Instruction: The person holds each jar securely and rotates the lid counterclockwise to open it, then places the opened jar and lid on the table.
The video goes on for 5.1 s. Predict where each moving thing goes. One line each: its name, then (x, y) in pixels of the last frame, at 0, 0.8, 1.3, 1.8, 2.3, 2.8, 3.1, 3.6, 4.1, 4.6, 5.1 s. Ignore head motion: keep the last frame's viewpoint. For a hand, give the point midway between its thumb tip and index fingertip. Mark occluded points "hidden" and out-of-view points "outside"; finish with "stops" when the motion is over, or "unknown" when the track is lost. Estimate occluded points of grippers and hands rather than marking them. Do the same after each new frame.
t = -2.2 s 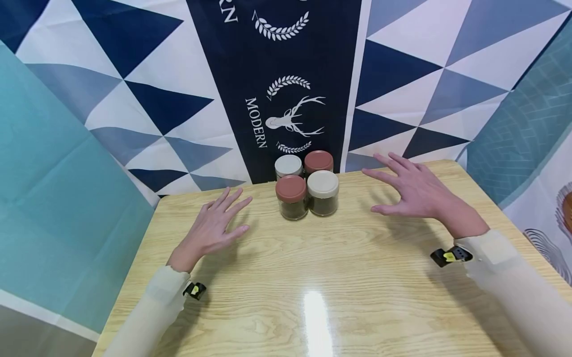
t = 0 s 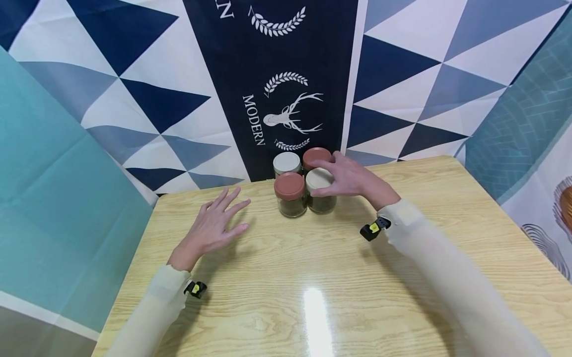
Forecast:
clear jar of dark grains: (322, 201) (321, 204) (321, 204) (322, 203) (328, 183) (328, 183) (324, 179) (322, 179) (321, 185) (315, 197) (308, 207)
beige jar lid: (320, 179) (318, 181) (318, 181) (320, 180) (327, 163) (335, 163) (339, 162) (342, 163) (340, 169) (336, 182) (331, 192)
right hand: (321, 180) (318, 182) (319, 182) (322, 181) (329, 164) (336, 163) (339, 160) (341, 160) (340, 166) (334, 179) (328, 190)

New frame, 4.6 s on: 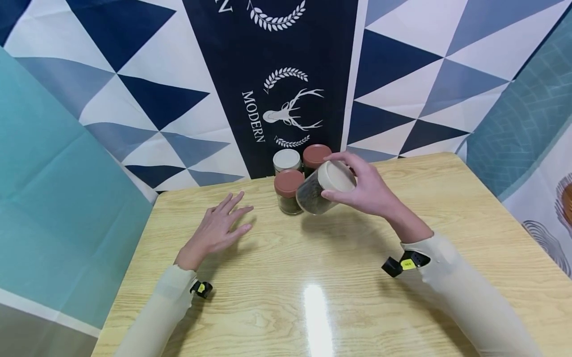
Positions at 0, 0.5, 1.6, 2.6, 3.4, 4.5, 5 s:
clear jar of dark grains: (315, 194) (308, 204) (308, 205) (305, 208) (302, 211) stops
beige jar lid: (336, 178) (331, 189) (332, 190) (329, 194) (326, 197) (321, 198) (320, 199)
left hand: (260, 216) (263, 217) (261, 188) (287, 202) (309, 209) (319, 209) (319, 209)
right hand: (335, 176) (328, 187) (328, 188) (325, 193) (322, 195) (316, 197) (316, 199)

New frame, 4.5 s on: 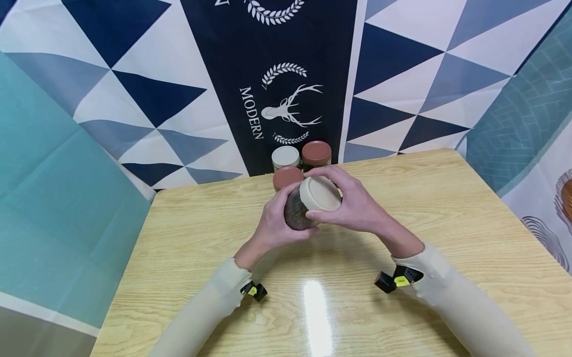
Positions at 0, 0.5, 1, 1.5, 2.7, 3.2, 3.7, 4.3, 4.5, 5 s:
beige jar lid: (321, 195) (319, 196) (316, 198) (316, 198) (318, 202) (317, 200) (318, 202) (318, 202) (318, 203) (319, 208)
right hand: (316, 195) (316, 196) (325, 183) (313, 197) (320, 211) (315, 197) (316, 202) (316, 203) (317, 204) (322, 215)

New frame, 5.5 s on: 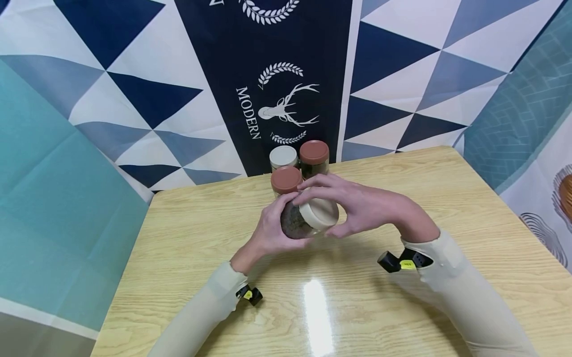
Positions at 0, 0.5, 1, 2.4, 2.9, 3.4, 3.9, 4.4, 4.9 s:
right hand: (321, 217) (317, 203) (310, 205) (317, 217) (309, 202) (309, 205) (310, 208) (315, 220) (315, 217)

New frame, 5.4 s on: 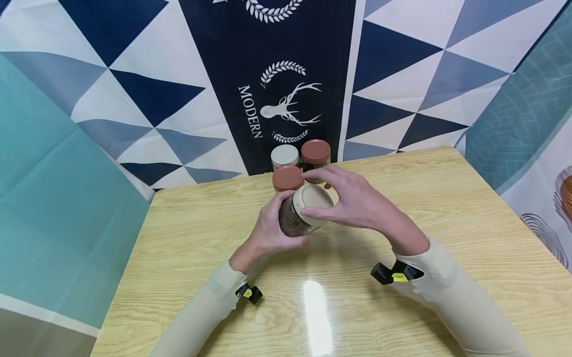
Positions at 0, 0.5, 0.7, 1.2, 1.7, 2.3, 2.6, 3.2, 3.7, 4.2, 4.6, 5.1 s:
beige jar lid: (314, 203) (313, 203) (314, 203) (314, 207) (313, 209) (321, 206) (332, 200) (350, 198) (350, 199) (346, 208) (342, 219) (340, 232)
right hand: (313, 194) (310, 204) (310, 204) (311, 213) (318, 220) (325, 215) (334, 210) (349, 205) (349, 206) (347, 218) (345, 227) (346, 237)

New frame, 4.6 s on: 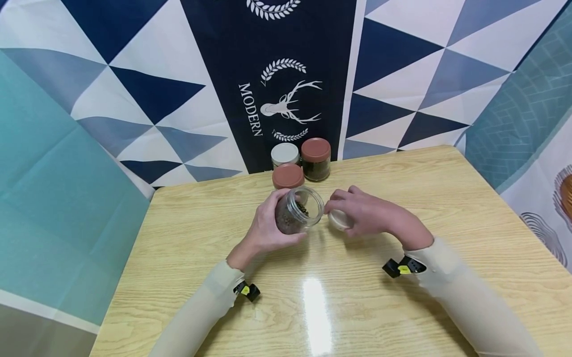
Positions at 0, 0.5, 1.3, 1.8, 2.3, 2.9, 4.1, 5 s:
clear jar of dark grains: (298, 210) (297, 210) (298, 211) (299, 211) (296, 209) (291, 206) (287, 205) (296, 219)
beige jar lid: (342, 217) (339, 230) stops
right hand: (345, 225) (346, 235) stops

